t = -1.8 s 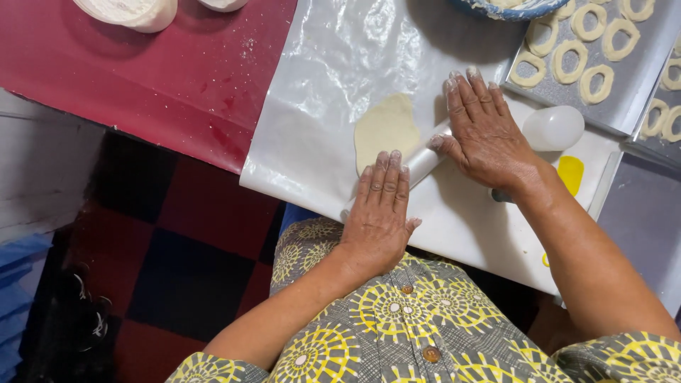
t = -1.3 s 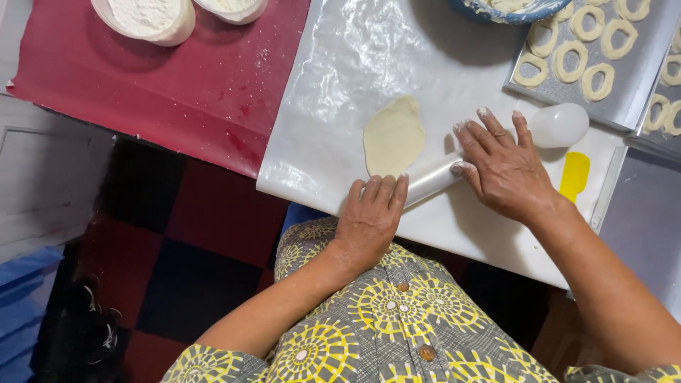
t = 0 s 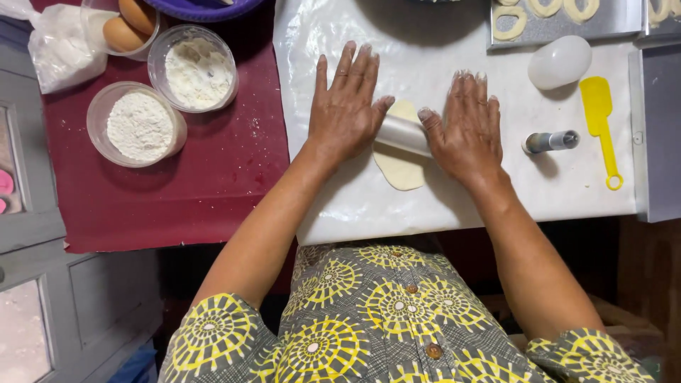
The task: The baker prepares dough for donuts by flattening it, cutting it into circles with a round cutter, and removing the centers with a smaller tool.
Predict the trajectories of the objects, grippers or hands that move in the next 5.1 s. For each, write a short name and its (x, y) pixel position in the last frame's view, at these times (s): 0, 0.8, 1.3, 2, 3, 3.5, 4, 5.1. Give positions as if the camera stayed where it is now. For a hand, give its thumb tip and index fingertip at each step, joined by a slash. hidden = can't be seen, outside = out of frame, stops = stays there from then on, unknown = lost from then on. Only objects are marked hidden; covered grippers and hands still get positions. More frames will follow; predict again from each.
translucent rolling pin: (402, 134) (383, 195) (382, 180) (405, 158) (376, 185) (375, 191) (415, 167) (443, 121)
flat oval piece of dough: (401, 147) (397, 149) (397, 149) (400, 156) (396, 144) (396, 144) (394, 147) (378, 150)
left hand: (389, 98)/(370, 55) (339, 212)/(338, 170) (325, 163)/(353, 140) (384, 124)/(385, 86) (323, 183)/(348, 154) (316, 166)/(352, 143) (359, 126)/(398, 110) (424, 91)/(448, 64)
right hand: (421, 112)/(457, 76) (397, 247)/(411, 202) (420, 216)/(420, 186) (421, 164)/(454, 128) (406, 244)/(412, 208) (407, 235)/(417, 197) (430, 219)/(450, 180) (455, 143)/(490, 118)

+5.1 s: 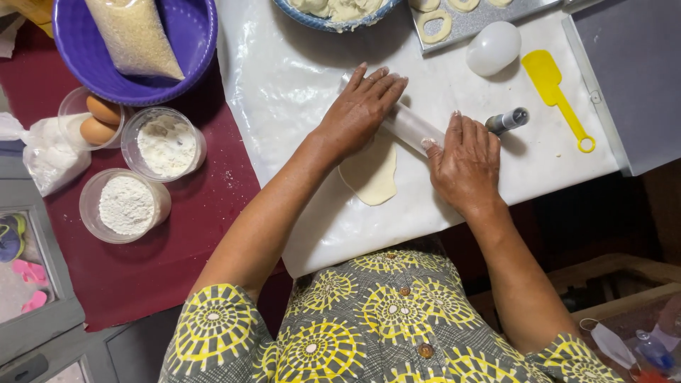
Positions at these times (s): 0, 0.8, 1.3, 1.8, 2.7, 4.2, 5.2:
translucent rolling pin: (411, 128) (352, 133) (259, 126) (256, 123) (242, 111) (241, 139) (241, 139)
translucent white plastic cup: (494, 49) (494, 49) (494, 49) (494, 49) (418, 99) (329, 179) (328, 180)
small grey cylindrical cutter: (507, 121) (498, 123) (524, 100) (525, 111) stops
left hand: (387, 104)/(403, 74) (355, 156)/(348, 128) (279, 158)/(253, 159) (275, 149)/(251, 156) (287, 163)/(235, 135) (299, 193)/(261, 161) (301, 193)/(261, 162)
right hand: (426, 146)/(456, 116) (486, 131)/(531, 98) (504, 108)/(529, 92) (520, 148)/(538, 121) (412, 116)/(420, 63) (351, 201)/(323, 158) (355, 200)/(322, 163)

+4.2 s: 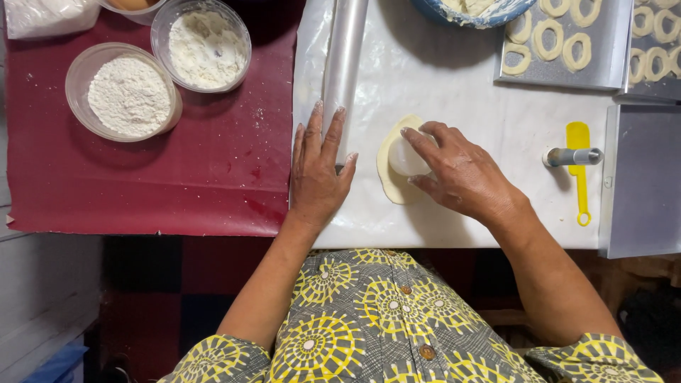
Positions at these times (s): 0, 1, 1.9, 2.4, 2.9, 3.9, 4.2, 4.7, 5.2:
right hand: (416, 184)/(407, 131) (419, 184)/(403, 135) (404, 181)/(420, 136) (409, 187)/(413, 135) (435, 178)/(395, 150) (419, 183)/(396, 140) (409, 183)/(409, 129) (411, 182)/(403, 129) (414, 173)/(420, 122)

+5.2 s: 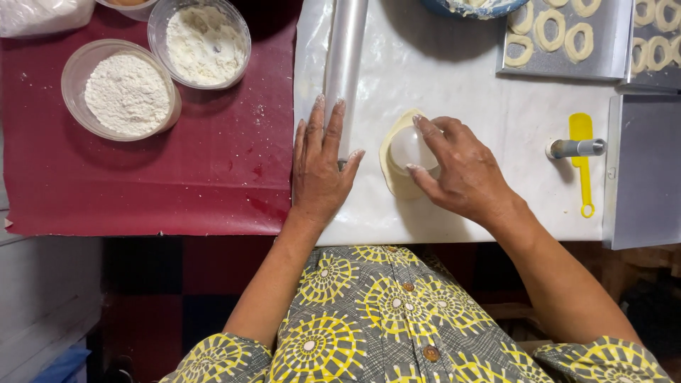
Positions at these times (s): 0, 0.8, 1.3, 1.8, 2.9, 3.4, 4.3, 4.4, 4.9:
translucent white plastic cup: (413, 150) (505, 114) (510, 117) stops
small grey cylindrical cutter: (576, 149) (576, 149) (576, 149) (576, 149) (555, 138) (434, 148) stops
left hand: (360, 152)/(338, 99) (367, 137)/(345, 83) (367, 136)/(346, 83) (366, 136)/(346, 84) (368, 136)/(346, 84) stops
right hand: (415, 169)/(421, 117) (489, 133)/(524, 85) (551, 160)/(554, 169) (553, 176)/(565, 176) (549, 148)/(576, 131) (433, 156)/(442, 129) (426, 159)/(433, 132) (426, 157)/(433, 132) (428, 163)/(435, 124)

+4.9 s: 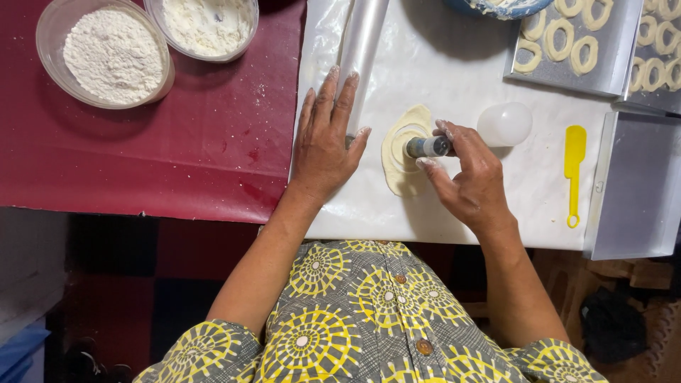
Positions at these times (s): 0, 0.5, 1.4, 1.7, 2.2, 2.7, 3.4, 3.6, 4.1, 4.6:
small grey cylindrical cutter: (428, 147) (426, 148) (425, 148) (424, 149) (424, 145) (425, 146) (428, 146) (429, 145) (429, 144) (503, 154)
right hand: (425, 160)/(438, 122) (433, 159)/(431, 134) (433, 157)/(430, 136) (430, 159)/(428, 136) (424, 155)/(432, 138) (426, 153)/(430, 135) (432, 157)/(428, 133) (439, 158)/(424, 135) (429, 154)/(428, 133) (506, 159)/(518, 142)

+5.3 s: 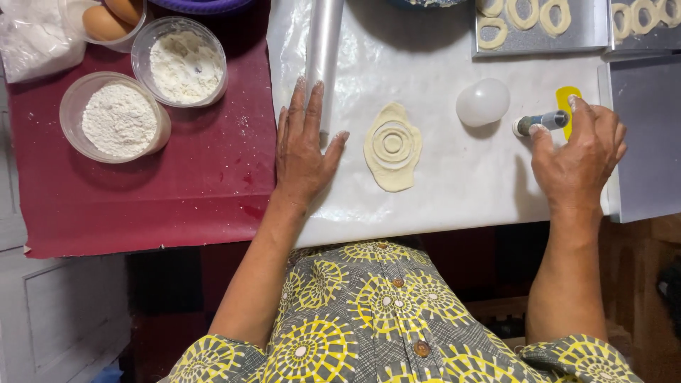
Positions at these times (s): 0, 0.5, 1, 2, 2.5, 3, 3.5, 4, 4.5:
flat oval piece of dough: (393, 147) (393, 147) (393, 147) (393, 147) (382, 152) (381, 155) (382, 166) (380, 178) (376, 176)
left hand: (346, 137)/(317, 83) (354, 146)/(341, 102) (354, 170)/(352, 139) (361, 164)/(363, 133) (372, 123)/(367, 112) (373, 119)/(374, 117) (382, 135)/(379, 129) (374, 205)/(376, 194) (376, 208)/(387, 186)
right hand: (540, 138)/(573, 110) (399, 151)/(397, 143) (388, 152)/(392, 147) (400, 174)/(396, 166) (392, 117)/(386, 110) (394, 115)/(395, 107) (402, 128)/(400, 120) (403, 204)/(397, 191) (407, 159)/(409, 150)

